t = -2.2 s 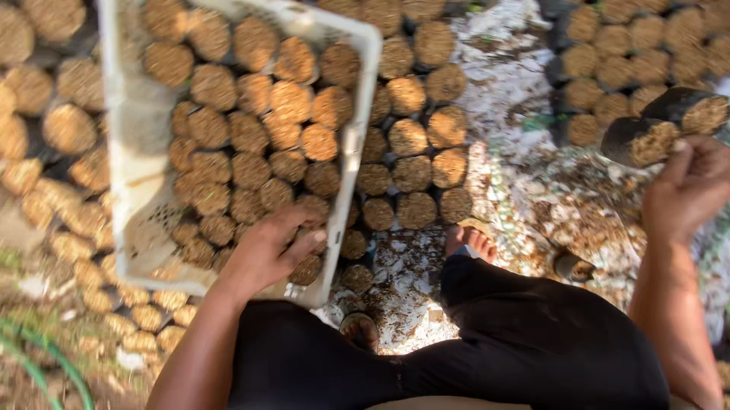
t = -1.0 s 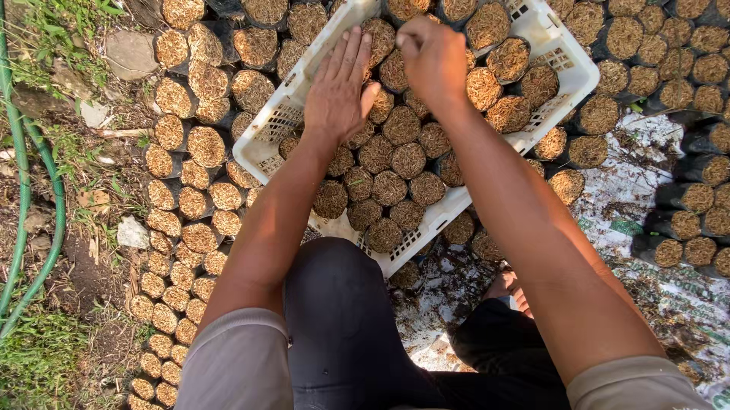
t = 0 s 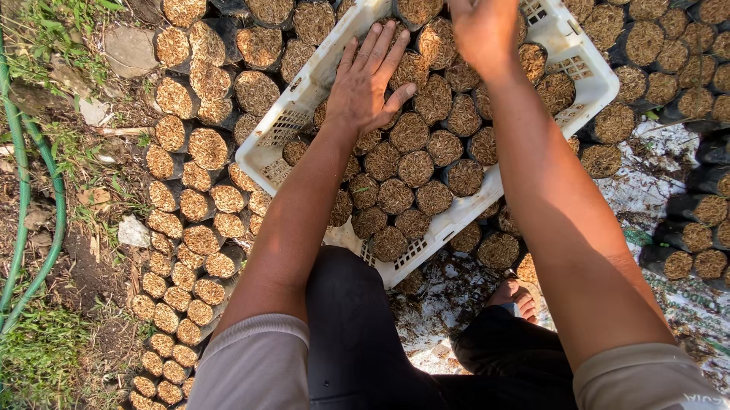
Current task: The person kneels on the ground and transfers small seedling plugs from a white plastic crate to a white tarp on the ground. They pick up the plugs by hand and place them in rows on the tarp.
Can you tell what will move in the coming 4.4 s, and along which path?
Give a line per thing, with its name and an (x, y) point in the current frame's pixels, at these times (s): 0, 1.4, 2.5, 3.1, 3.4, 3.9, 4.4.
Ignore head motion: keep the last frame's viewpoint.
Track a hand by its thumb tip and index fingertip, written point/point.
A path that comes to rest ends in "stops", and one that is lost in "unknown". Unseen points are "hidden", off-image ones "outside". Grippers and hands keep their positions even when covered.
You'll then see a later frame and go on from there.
soil-filled black seedling bag: hidden hidden hidden (334, 110) (331, 105) (344, 85) (344, 85)
soil-filled black seedling bag: hidden hidden hidden (308, 149) (310, 138) (319, 131) (315, 118)
left hand: (414, 88)/(405, 35) (510, 96)/(489, 36) (348, 45)/(354, 28) (300, 172)/(279, 138) (300, 163)/(278, 136) (311, 142)/(292, 148) (325, 127)/(314, 139)

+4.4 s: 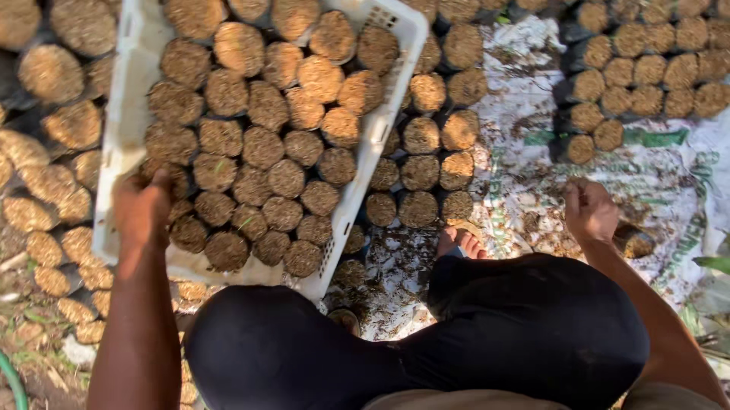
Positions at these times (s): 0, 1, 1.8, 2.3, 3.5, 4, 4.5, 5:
soil-filled black seedling bag: hidden (503, 73) (234, 173) (155, 183) (192, 123) stops
soil-filled black seedling bag: hidden hidden hidden hidden (557, 159) (564, 161) (559, 154) (480, 142)
soil-filled black seedling bag: hidden hidden hidden hidden (566, 130) (566, 130) (564, 125) (482, 92)
left hand: (165, 174)/(165, 189) (209, 262)/(172, 232) (174, 227)/(180, 226) (168, 234)/(172, 231) (220, 168)/(197, 162) (455, 172)/(461, 142) (403, 179)/(406, 165) (347, 131)/(355, 118)
right hand: (572, 188)/(575, 187) (514, 92)/(509, 100) (221, 178)/(241, 187) (164, 182)/(177, 194) (559, 156)/(561, 159) (583, 161)/(581, 159) (579, 146)/(583, 136) (513, 119)/(513, 116)

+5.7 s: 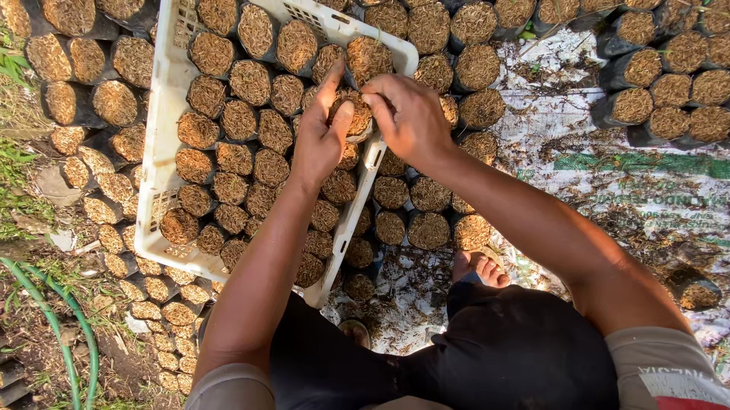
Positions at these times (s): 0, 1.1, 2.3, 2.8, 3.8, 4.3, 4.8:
soil-filled black seedling bag: (350, 116) (370, 127) stops
soil-filled black seedling bag: (367, 60) (394, 73) stops
soil-filled black seedling bag: (625, 107) (625, 107) (625, 149) (537, 160) (347, 164) (354, 168) (354, 168)
soil-filled black seedling bag: (635, 68) (635, 68) (635, 68) (563, 119) hidden hidden hidden
left hand: (355, 102)/(339, 58) (354, 83)/(350, 96) (509, 228)/(510, 210) (365, 238)/(370, 221) (346, 172)/(326, 141) (399, 187)/(393, 139) (363, 171)/(361, 142)
right hand: (369, 94)/(369, 92) (447, 57)/(447, 61) (644, 154)/(650, 144) (576, 154)/(567, 156) (372, 149)/(377, 141) outside outside

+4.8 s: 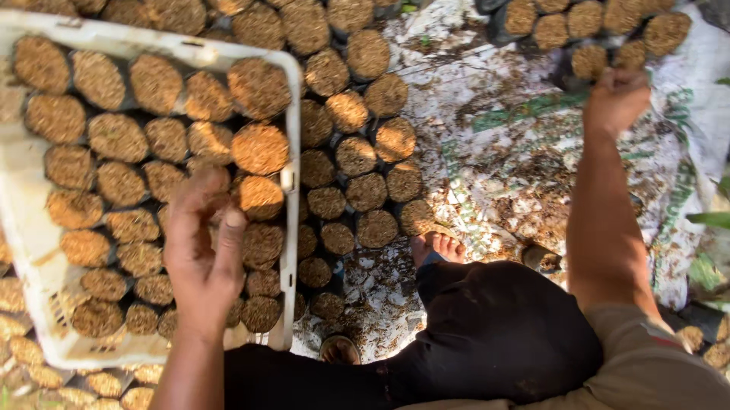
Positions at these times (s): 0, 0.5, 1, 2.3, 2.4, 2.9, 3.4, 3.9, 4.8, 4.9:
soil-filled black seedling bag: (584, 65) (260, 157) (174, 138) (195, 148) stops
soil-filled black seedling bag: (627, 57) (243, 97) (156, 81) (191, 97) stops
soil-filled black seedling bag: (665, 33) hidden hidden (646, 66) (638, 61) (656, 74) (206, 153) (179, 146) (137, 137) (137, 137)
soil-filled black seedling bag: hidden hidden hidden hidden hidden (706, 36) (177, 86) (146, 82) (140, 82) (140, 82)
left hand: (237, 213)/(222, 184) (129, 180)/(118, 139) (141, 119)/(132, 83) (152, 120)/(147, 84) (141, 132)/(134, 97) (133, 156)/(124, 118) (77, 172)/(73, 122) (130, 113)/(93, 78) (117, 120)/(87, 89) (119, 135)/(90, 106)
right hand: (614, 72)/(618, 80) (281, 137)/(288, 137) (171, 119)/(182, 122) (686, 61)/(684, 51) (672, 54)/(671, 45) (697, 70)/(693, 63) (212, 116)/(210, 113) (194, 104)/(186, 93) (592, 48)/(596, 50) (601, 44)/(606, 51)

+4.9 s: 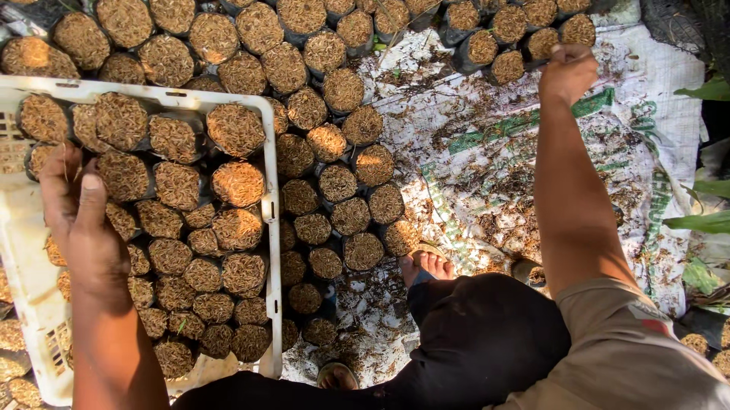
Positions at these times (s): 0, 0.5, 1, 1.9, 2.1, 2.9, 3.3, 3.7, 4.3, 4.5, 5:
soil-filled black seedling bag: (541, 46) (338, 92) (151, 228) (180, 227) stops
soil-filled black seedling bag: (576, 32) (333, 31) (108, 232) (132, 223) stops
soil-filled black seedling bag: (505, 67) (505, 67) (505, 67) (505, 67) (505, 67) (469, 77) (357, 118) (184, 261) (194, 265) stops
soil-filled black seedling bag: (478, 49) (478, 49) (478, 49) (478, 49) (478, 49) (471, 40) (331, 62) (142, 265) (148, 253) (142, 251) (151, 263)
left hand: (97, 177)/(70, 152) (82, 237)/(62, 214) (83, 243)/(76, 216) (97, 224)/(57, 202) (97, 223)/(58, 201) (75, 235)/(40, 214) (11, 264)/outside (78, 279)/(92, 247) (136, 277)/(76, 243) (130, 259)/(72, 238) (120, 246)/(73, 224)
right hand: (563, 46)/(568, 53) (366, 76)/(370, 79) (114, 233)/(126, 225) (521, 50)/(525, 42) (524, 32)/(521, 31) (482, 57)/(481, 51) (353, 86)/(355, 90) (129, 272)/(144, 269) (82, 276)/(76, 268) (102, 254)/(111, 239) (500, 35)/(504, 33)

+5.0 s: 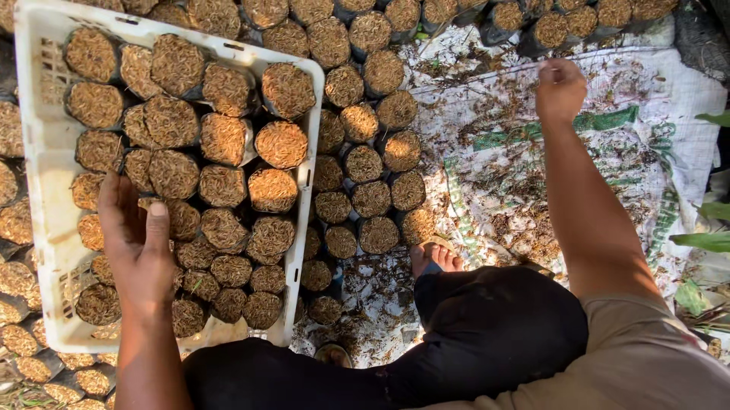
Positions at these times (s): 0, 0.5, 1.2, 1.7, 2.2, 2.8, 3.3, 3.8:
soil-filled black seedling bag: (546, 32) (540, 30) (512, 53) (94, 153) (138, 128) (119, 132) stops
soil-filled black seedling bag: (579, 23) (574, 15) (535, 1) (53, 125) (126, 84) (116, 75) stops
soil-filled black seedling bag: hidden hidden hidden hidden hidden (632, 23) (623, 30) (362, 228)
soil-filled black seedling bag: hidden hidden hidden hidden hidden (682, 18) (680, 9) (320, 176)
left hand: (158, 208)/(111, 178) (150, 203)/(107, 176) (103, 216)/(60, 191) (30, 124)/(36, 100) (120, 102)/(95, 64) (77, 119)/(88, 139) (146, 167)/(146, 149) (300, 181)/(294, 149)
right hand: (541, 59)/(544, 58) (560, 30)/(567, 27) (554, 42)/(548, 42) (56, 125)/(68, 128) (390, 89)/(392, 84) (658, 25)/(668, 23) (657, 32)/(652, 31) (366, 194)/(361, 192)

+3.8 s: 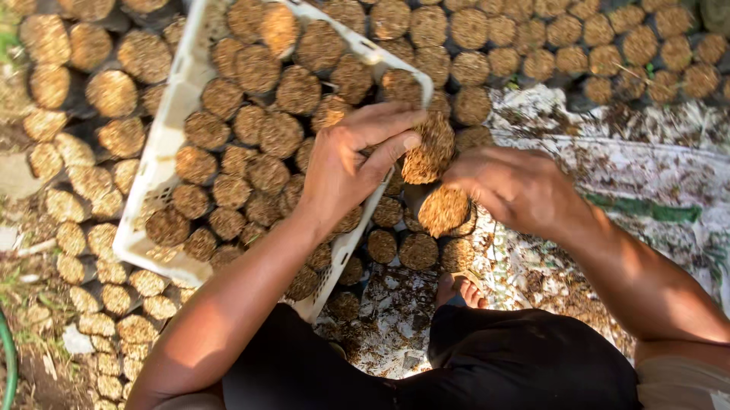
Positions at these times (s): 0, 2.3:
right hand: (457, 179)/(452, 176) outside

